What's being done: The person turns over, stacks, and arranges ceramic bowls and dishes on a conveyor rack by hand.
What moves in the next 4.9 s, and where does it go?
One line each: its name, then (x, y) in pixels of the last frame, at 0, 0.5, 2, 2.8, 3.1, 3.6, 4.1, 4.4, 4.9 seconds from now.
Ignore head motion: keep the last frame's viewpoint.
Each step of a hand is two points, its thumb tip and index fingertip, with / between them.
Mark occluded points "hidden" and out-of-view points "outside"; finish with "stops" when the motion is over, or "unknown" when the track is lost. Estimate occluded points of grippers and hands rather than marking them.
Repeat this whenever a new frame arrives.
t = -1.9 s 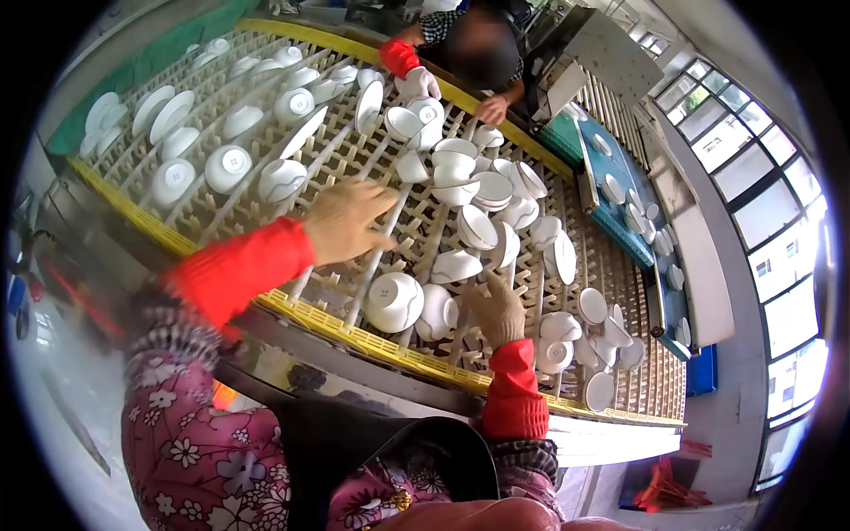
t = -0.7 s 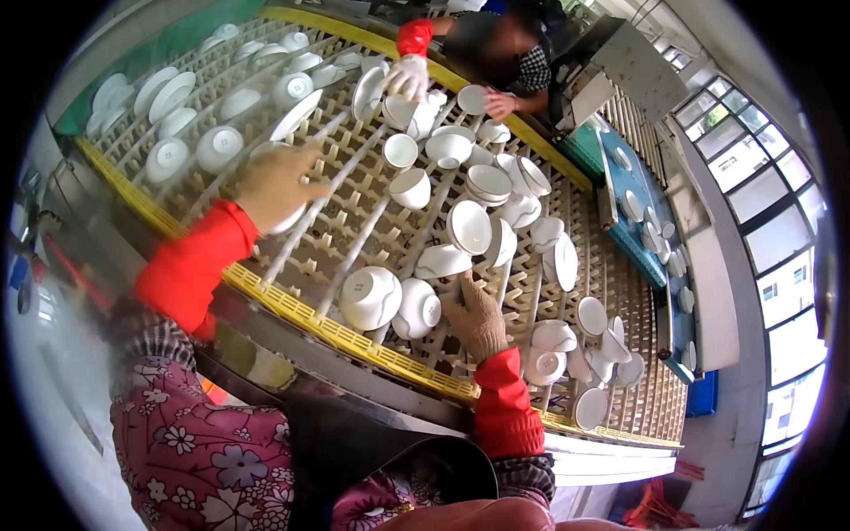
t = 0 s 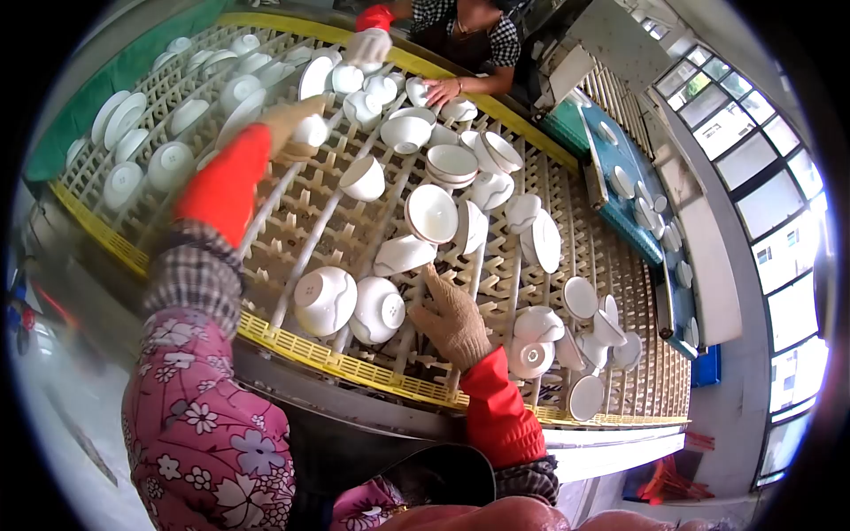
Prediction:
small white cup: (309, 130) (287, 145) stops
small white cup: (363, 178) (375, 177) (314, 184) stops
white ceramic bowl: (432, 214) (432, 214) (424, 198) (253, 204) (263, 216) (266, 248) stops
white ceramic bowl: (404, 255) (404, 255) (404, 255) (404, 255) (404, 255) (404, 255) (406, 238) (388, 175) (352, 200)
white ceramic bowl: (579, 297) (579, 297) (579, 297) (579, 297) (580, 302) (458, 180) (415, 161) (415, 161) (411, 153)
left hand: (327, 112)/(327, 121) (393, 188)/(366, 179) (429, 228)/(419, 212) (255, 179)/(218, 154) (284, 202)/(266, 163) (287, 189)/(256, 167) (413, 253)/(405, 215) (393, 191)/(407, 142) (406, 183)/(402, 172)
right hand: (412, 311)/(422, 265) (411, 316)/(421, 270) (532, 307)/(553, 284) (541, 348)/(552, 314) (562, 336)/(565, 316) (522, 225)/(513, 191) (541, 355)/(544, 318) (536, 359)/(552, 317) (536, 362)/(549, 316)

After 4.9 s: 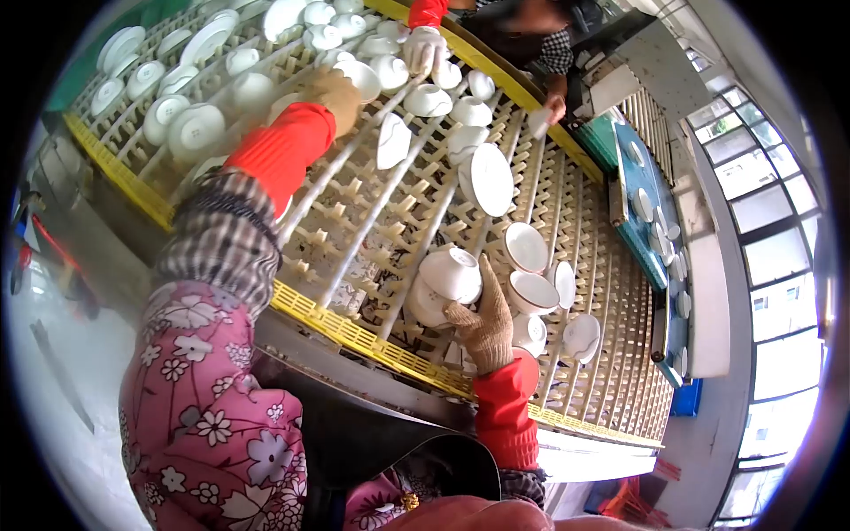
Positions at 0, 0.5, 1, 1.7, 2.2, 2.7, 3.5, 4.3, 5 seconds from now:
white ceramic bowl: (356, 80) (321, 140) (306, 150) stops
white ceramic bowl: (533, 292) (533, 292) (524, 262) (508, 211) (429, 203) stops
small white cup: (466, 141) (466, 141) (466, 141) (466, 141) (484, 154) (477, 163) stops
white ceramic bowl: (526, 247) (526, 247) (526, 247) (533, 270) (537, 286) (548, 296) (473, 220) stops
white ceramic bowl: (450, 273) (450, 273) (448, 275) (448, 275) (448, 275) (460, 289) (441, 228) (355, 215) (355, 215)
white ceramic bowl: (564, 284) (564, 284) (564, 284) (564, 284) (564, 284) (564, 284) (556, 279) (505, 257) (505, 257)
white ceramic bowl: hidden hidden hidden hidden hidden hidden (432, 289) (432, 289) (452, 292)
left hand: (346, 106)/(347, 98) (336, 100)/(344, 94) (413, 122)/(398, 107) (428, 136)/(407, 111) (501, 169)/(482, 153) (473, 310)/(465, 269) (439, 213)/(455, 172) (442, 302)/(432, 236) (465, 321)/(485, 263)
right hand: (444, 303)/(475, 258) (447, 307)/(481, 260) (511, 263)/(521, 261) (514, 256)/(523, 233) (520, 302)/(527, 305) (544, 309)/(544, 303) (535, 288)/(543, 281) (561, 313)/(577, 294) (587, 319)/(594, 299)

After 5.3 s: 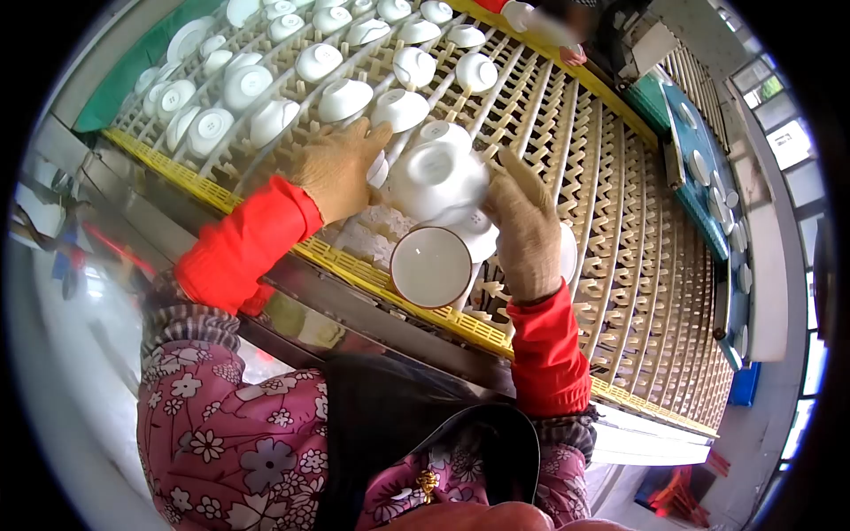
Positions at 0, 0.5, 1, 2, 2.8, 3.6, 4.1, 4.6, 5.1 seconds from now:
white ceramic bowl: (436, 179) (406, 201) stops
white bowl with brown rim: (430, 267) (428, 263) (536, 153) (513, 166) stops
white ceramic bowl: (376, 169) (368, 112) (342, 104) (297, 152) stops
left hand: (371, 179)/(383, 134) (371, 150)/(376, 95) (352, 129)/(326, 133) (489, 251)/(508, 191) (469, 143)/(459, 119) (524, 333)/(497, 297) (534, 243)/(527, 192) (521, 232)/(506, 197) (516, 243)/(496, 213)
right hand: (500, 182)/(502, 156) (430, 307)/(423, 259) (538, 180)/(553, 164) (574, 254)/(573, 239) (583, 326)/(597, 297) (594, 335)/(593, 308) (593, 310)/(586, 289) (597, 314)/(592, 294) (592, 325)/(588, 304)

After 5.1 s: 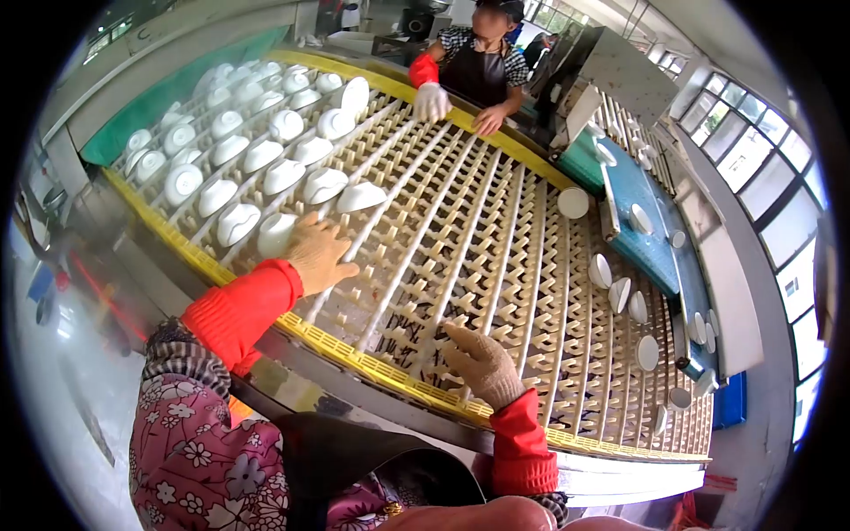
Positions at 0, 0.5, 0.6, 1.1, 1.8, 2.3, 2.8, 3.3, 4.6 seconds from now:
white ceramic bowl: hidden hidden hidden hidden (684, 411) (684, 411) (681, 406) (668, 400) (561, 385)
left hand: (354, 271)/(340, 248) (393, 217)/(371, 177) (389, 233)/(370, 189) (421, 354)/(416, 298) (378, 303)/(367, 288) (467, 333)/(459, 310) (492, 354)/(469, 343) (477, 356)/(462, 332) (550, 348)/(542, 334)
right hand: (448, 352)/(446, 332) (458, 362)/(456, 336) (461, 365)/(457, 342) (476, 369)/(464, 346) (474, 377)/(467, 356) (567, 380)/(559, 366) (690, 407)/(683, 426) (677, 398)/(676, 401) (568, 403)/(565, 380)

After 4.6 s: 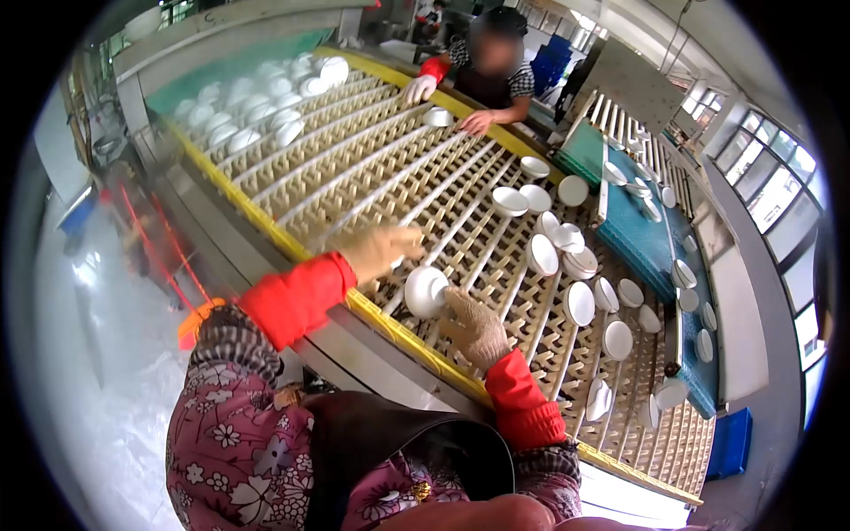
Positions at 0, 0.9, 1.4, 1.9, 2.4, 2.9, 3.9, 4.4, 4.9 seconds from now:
white ceramic bowl: (426, 291) (420, 301) (375, 239) (336, 182) stops
white ceramic bowl: (396, 258) (293, 130) stops
white ceramic bowl: (579, 303) (577, 302) (497, 260) (393, 191) stops
white ceramic bowl: (542, 255) (542, 255) (542, 255) (548, 260) (543, 263) (449, 214) (433, 207) stops
white ceramic bowl: hidden hidden hidden hidden hidden hidden (568, 260) (514, 236) (468, 230)
left hand: (416, 248)/(419, 240) (404, 322)/(444, 295) (423, 325)/(442, 289) (333, 176)/(327, 155) (309, 160)/(294, 149) (396, 328)/(436, 301) (397, 316)/(442, 278) (405, 315)/(444, 278) (419, 313)/(434, 277)
right hand: (444, 322)/(443, 295) (547, 300)/(565, 294) (494, 260)/(500, 242) (512, 241)/(525, 239) (519, 261)/(534, 270) (458, 231)/(457, 221) (549, 266)/(561, 271) (523, 243)/(524, 237) (515, 286)/(526, 279)

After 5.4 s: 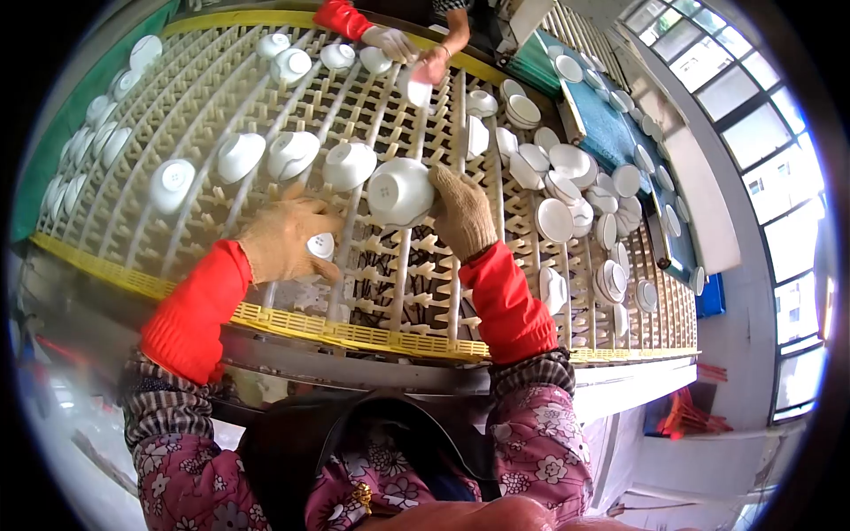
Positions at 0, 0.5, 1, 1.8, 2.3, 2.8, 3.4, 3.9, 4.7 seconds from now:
white ceramic bowl: (400, 191) (388, 206) stops
white ceramic bowl: (555, 220) (556, 216) (438, 208) stops
white ceramic bowl: hidden (521, 167) (528, 161) (444, 100) (380, 137) stops
white ceramic bowl: hidden hidden hidden (520, 167) (530, 163) (420, 153) stops
white bowl with brown rim: hidden hidden (561, 181) (561, 181) (561, 181) (561, 181) (536, 169) (482, 242) (227, 188)
left hand: (334, 277)/(331, 233) (333, 262)/(318, 231) (343, 264)/(317, 228) (337, 243)/(313, 227) (341, 238)/(315, 226) (337, 234)/(311, 218) (321, 223)/(302, 207) (470, 315)/(494, 282) (239, 171)/(219, 139)
right hand: (427, 201)/(425, 180) (533, 213)/(546, 218) (493, 156)/(498, 159) (441, 108)/(455, 78) (502, 165)/(510, 162) (513, 128)/(530, 121) (539, 171)/(545, 154) (483, 240)/(476, 204) (579, 265)/(590, 247)

